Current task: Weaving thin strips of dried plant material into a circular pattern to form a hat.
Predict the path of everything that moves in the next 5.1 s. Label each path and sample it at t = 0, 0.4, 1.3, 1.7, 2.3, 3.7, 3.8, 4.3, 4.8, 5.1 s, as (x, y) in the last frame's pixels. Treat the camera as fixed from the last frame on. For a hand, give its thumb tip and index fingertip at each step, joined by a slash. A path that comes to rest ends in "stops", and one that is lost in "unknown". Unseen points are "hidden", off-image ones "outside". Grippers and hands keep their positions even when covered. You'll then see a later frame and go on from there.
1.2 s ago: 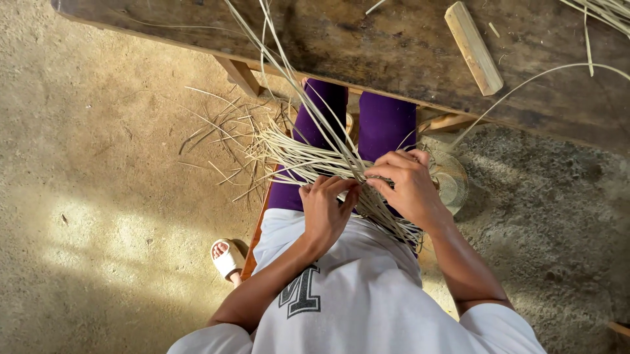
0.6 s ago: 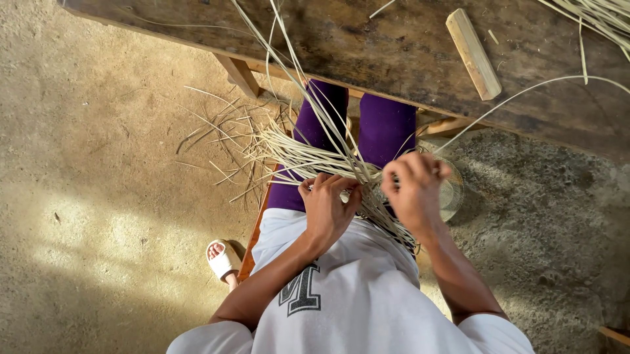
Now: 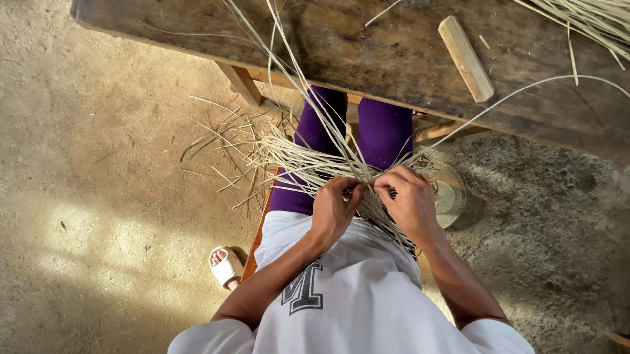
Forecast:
partly woven straw hat with loose strands: (361, 187) (360, 187) (367, 188) (366, 188) (365, 188) (374, 191) stops
left hand: (361, 188)/(360, 190) (360, 191)/(361, 190) (362, 191)/(365, 191) (365, 188)/(366, 189) (367, 195)/(362, 193) (374, 192)/(368, 199) (372, 189)/(366, 197) (341, 138)/(339, 133) (328, 134)/(307, 137) (375, 172)/(356, 188)
right hand: (376, 188)/(376, 186) (371, 188)/(365, 190) (372, 199)/(369, 198) (375, 202)/(369, 198) (367, 175)/(367, 174) (388, 155)/(388, 156) (386, 163)/(388, 163) (369, 213)/(374, 216) (381, 210)/(382, 210) (380, 178)/(379, 170)

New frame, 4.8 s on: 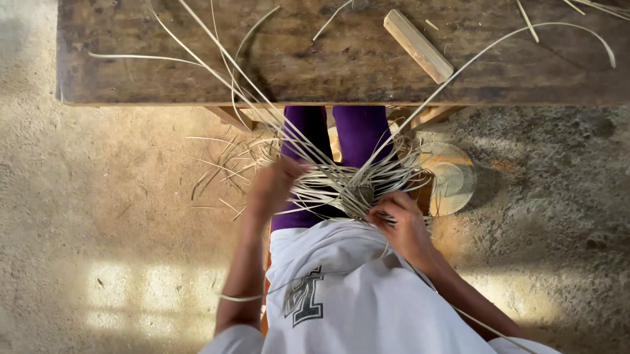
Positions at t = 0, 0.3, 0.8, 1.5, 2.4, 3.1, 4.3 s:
left hand: (300, 151)/(283, 158) (354, 176)/(342, 194) (360, 179)/(341, 203) (360, 187)/(348, 207) (359, 177)/(353, 188) (343, 173)/(342, 185) (346, 191)/(345, 193)
right hand: (369, 211)/(370, 211) (359, 180)/(356, 174) (368, 183)/(368, 192) (362, 196)/(360, 189) (354, 210)/(365, 209) (351, 204)/(358, 214) (361, 207)/(368, 212)

